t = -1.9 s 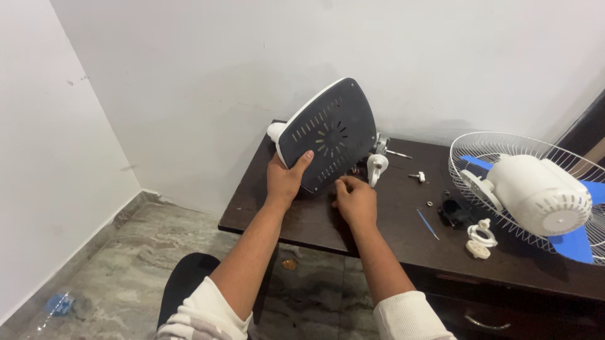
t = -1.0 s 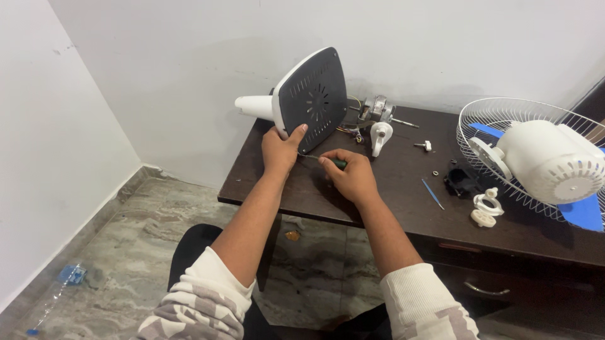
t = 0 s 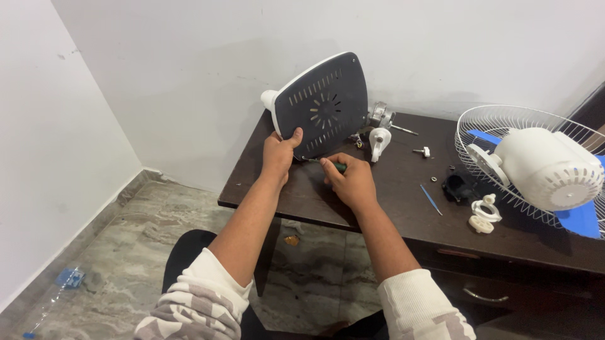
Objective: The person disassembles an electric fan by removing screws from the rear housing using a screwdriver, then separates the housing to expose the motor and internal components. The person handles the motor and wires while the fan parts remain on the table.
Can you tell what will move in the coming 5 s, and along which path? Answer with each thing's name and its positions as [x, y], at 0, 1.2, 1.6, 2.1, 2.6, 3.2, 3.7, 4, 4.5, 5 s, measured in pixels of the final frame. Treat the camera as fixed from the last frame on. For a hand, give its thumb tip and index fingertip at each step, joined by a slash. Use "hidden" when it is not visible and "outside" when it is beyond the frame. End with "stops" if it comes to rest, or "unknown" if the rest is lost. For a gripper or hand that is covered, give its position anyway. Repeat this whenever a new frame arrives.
green-handled screwdriver: [334, 165] [323, 173] [325, 174] [332, 171] stops
small metal screw: [302, 158] [303, 160] [304, 160] [304, 159] [303, 159] [435, 167] stops
left hand: [300, 128]/[297, 127] [304, 134]/[297, 134] [305, 133]/[298, 133] [304, 133]/[298, 132] [304, 133]/[298, 132] [305, 133]/[299, 133] [320, 144]/[311, 138] stops
right hand: [322, 161]/[325, 167] [315, 175]/[319, 168] [316, 174]/[321, 170] [320, 169]/[329, 169] [321, 164]/[326, 163] [320, 176]/[322, 169] [317, 168]/[325, 167] [319, 168]/[325, 167] [318, 168]/[327, 169] [324, 173]/[326, 167]

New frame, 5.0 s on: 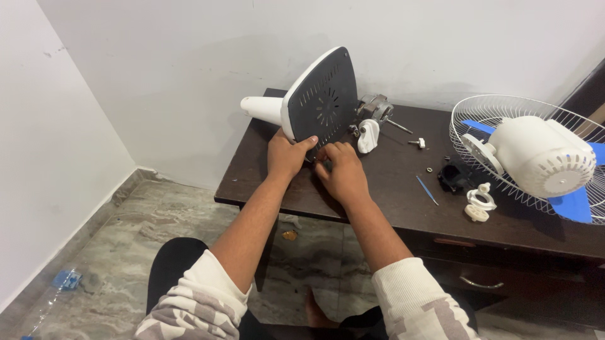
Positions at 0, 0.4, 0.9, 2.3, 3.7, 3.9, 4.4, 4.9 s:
white fan base with black bottom plate: [320, 103] [321, 106] [321, 104] [322, 104] [317, 100] [312, 100] [292, 106] [308, 108]
green-handled screwdriver: [327, 165] [327, 165] [327, 165] [327, 165] [327, 165] [327, 165] [326, 163] [359, 148]
black plastic fan part: [454, 178] [454, 178] hidden [457, 174] [522, 209] stops
left hand: [314, 138]/[305, 130] [314, 139]/[303, 130] [312, 137]/[302, 128] [314, 137]/[304, 127] [308, 134]/[298, 124] [302, 129]/[290, 122] [285, 122]/[268, 127] [288, 119]/[268, 105]
right hand: [320, 166]/[322, 160] [340, 151]/[345, 150] [433, 141]/[437, 140] [451, 180]/[460, 166] [521, 201]/[551, 194] [409, 200]/[425, 182] [327, 166]/[336, 163] [358, 150]/[362, 150]

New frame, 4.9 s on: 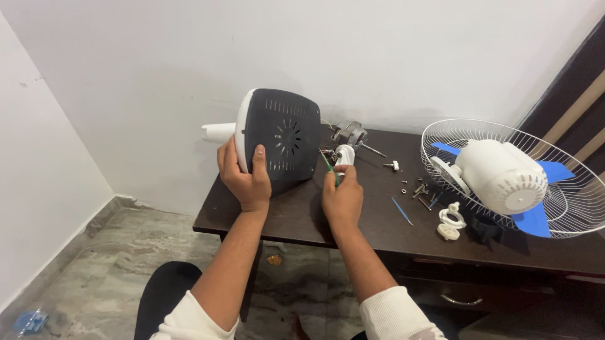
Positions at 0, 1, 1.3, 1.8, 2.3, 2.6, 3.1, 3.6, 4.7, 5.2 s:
green-handled screwdriver: [333, 172] [331, 179] [318, 186] [313, 189] [308, 187] [310, 189] [310, 189] [311, 187] [312, 190] [305, 191]
left hand: [261, 147]/[242, 134] [281, 157]/[281, 159] [279, 156]/[279, 159] [276, 153]/[274, 154] stops
right hand: [332, 174]/[337, 173] [326, 169]/[319, 176] [311, 179]/[302, 184] [307, 183]/[300, 185] [303, 182]/[298, 182] [304, 184]/[300, 185] [305, 182]/[300, 185] [302, 175]/[308, 190] [300, 183]/[307, 190] [296, 192]/[302, 189]

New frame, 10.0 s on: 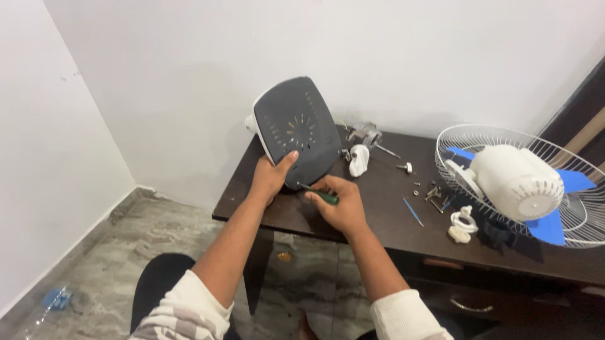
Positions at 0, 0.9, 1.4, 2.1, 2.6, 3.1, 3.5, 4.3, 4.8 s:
white fan base with black bottom plate: [296, 131] [297, 134] [297, 132] [297, 132] [305, 134] [307, 135] [315, 136] stops
green-handled screwdriver: [323, 195] [323, 197] [323, 195] [305, 200] stops
left hand: [294, 154]/[293, 154] [295, 155]/[293, 156] [294, 154]/[292, 155] [294, 155]/[294, 156] [304, 165]/[302, 158] [305, 167]/[303, 160] stops
right hand: [308, 196]/[316, 190] [317, 198]/[311, 191] [311, 195]/[314, 191] [304, 204]/[306, 196] [306, 190]/[313, 190] stops

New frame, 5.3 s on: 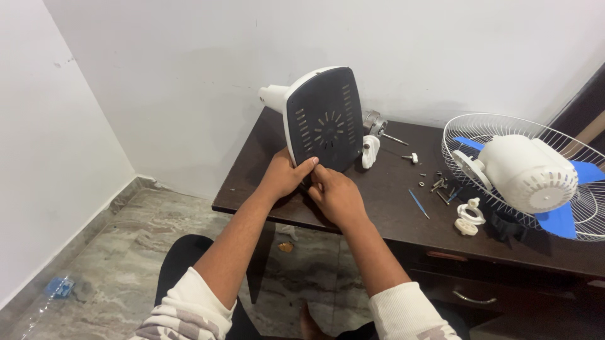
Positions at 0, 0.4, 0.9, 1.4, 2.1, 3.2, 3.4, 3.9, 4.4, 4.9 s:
white fan base with black bottom plate: [323, 125] [322, 125] [325, 125] [325, 124] [322, 124] [314, 127] [314, 129] [312, 125] [308, 127] [316, 128]
green-handled screwdriver: [315, 190] [315, 190] [315, 190] [315, 190] [315, 190] [315, 190] [315, 190] [315, 190] [316, 192] [332, 174]
left hand: [314, 160]/[313, 152] [312, 159]/[311, 150] [316, 159]/[312, 151] [316, 160]/[314, 154] [314, 157]/[311, 151] [314, 158]/[308, 154] [313, 159]/[307, 154] [310, 156]/[291, 140] [285, 153]/[268, 131] [300, 145]/[289, 143]
right hand: [313, 186]/[320, 182] [317, 184]/[321, 178] [313, 188]/[322, 180] [315, 187]/[321, 179] [318, 186]/[322, 177] [427, 171]/[427, 168] [432, 175]/[432, 177] [428, 163]/[423, 162] [320, 206]/[329, 198] [346, 177]/[343, 176]

